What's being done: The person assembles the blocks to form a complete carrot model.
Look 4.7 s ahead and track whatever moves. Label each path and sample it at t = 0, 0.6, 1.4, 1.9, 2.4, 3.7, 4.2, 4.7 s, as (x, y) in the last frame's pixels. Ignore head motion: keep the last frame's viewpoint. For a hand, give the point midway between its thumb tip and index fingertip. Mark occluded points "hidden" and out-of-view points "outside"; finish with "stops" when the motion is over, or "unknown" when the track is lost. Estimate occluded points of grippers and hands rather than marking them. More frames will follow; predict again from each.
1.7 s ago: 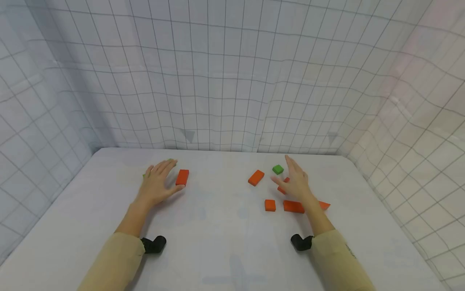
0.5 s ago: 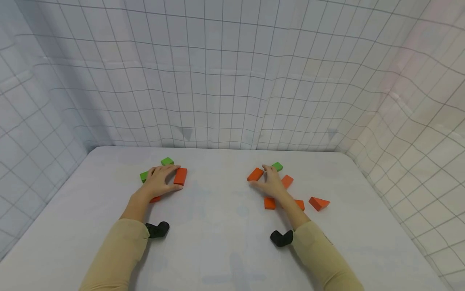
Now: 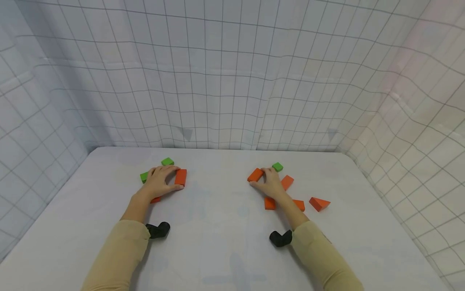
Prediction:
orange rectangular block: (180, 177) (193, 178) (208, 198) (209, 198) (209, 199) hidden (210, 199) (209, 199)
orange rectangular block: (255, 175) (255, 175) (255, 175) (255, 175) (235, 181) (219, 199) stops
left hand: (174, 177) (187, 179) (202, 199) stops
right hand: (249, 176) (248, 176) (248, 176) (248, 176) (228, 182) (213, 198) (220, 186) (267, 172)

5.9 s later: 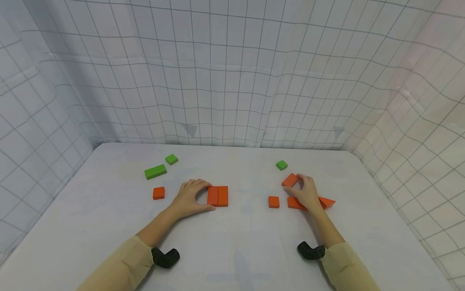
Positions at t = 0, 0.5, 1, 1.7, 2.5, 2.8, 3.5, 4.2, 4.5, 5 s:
orange rectangular block: (290, 181) (269, 176) (237, 192) (233, 195) stops
small orange square block: (158, 193) (158, 193) (158, 193) (158, 193) (158, 193) (158, 193) (158, 193) (163, 194) (186, 201) (212, 214)
left hand: (206, 197) (206, 197) (206, 196) (206, 196) (205, 196) (186, 190) (149, 194) (154, 195) (176, 202) (202, 215)
right hand: (284, 181) (262, 177) (230, 192) (226, 195) stops

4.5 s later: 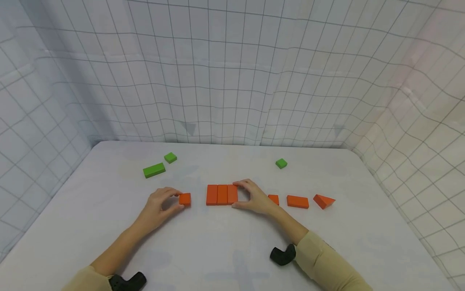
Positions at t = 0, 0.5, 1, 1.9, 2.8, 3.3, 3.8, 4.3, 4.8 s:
small orange square block: (185, 200) (212, 213) (215, 212) stops
left hand: (175, 201) (202, 214) (206, 213) (207, 212) (208, 211) (205, 197) stops

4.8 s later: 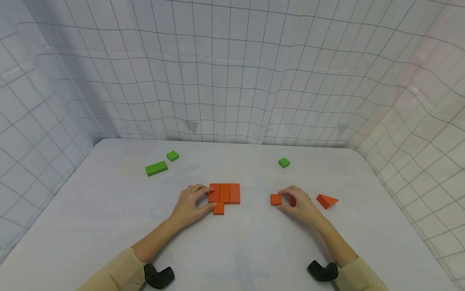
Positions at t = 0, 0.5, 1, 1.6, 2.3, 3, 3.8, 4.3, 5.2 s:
small orange square block: (276, 200) (265, 200) (235, 208) (231, 210) stops
right hand: (270, 200) (259, 201) (230, 210) (226, 211) (223, 211) (223, 210) (245, 192) (291, 192) (298, 203)

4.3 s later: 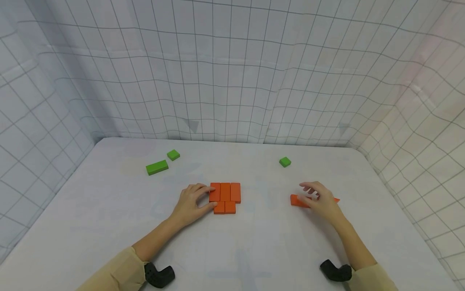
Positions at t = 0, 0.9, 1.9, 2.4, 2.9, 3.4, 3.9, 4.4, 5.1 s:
orange rectangular block: (300, 200) (302, 201) (249, 206) (226, 220) stops
right hand: (292, 192) (299, 202) (248, 207) (225, 221) (222, 223) (222, 221) (223, 220) (259, 190) (322, 201)

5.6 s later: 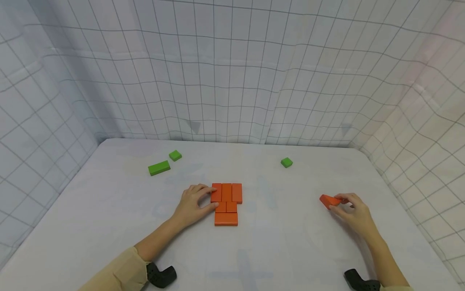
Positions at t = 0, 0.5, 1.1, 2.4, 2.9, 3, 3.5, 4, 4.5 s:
orange triangular block: (330, 201) (275, 205) (232, 226) (226, 227) stops
right hand: (326, 203) (272, 207) (226, 227) (219, 229) (219, 228) (220, 228) (223, 217) stops

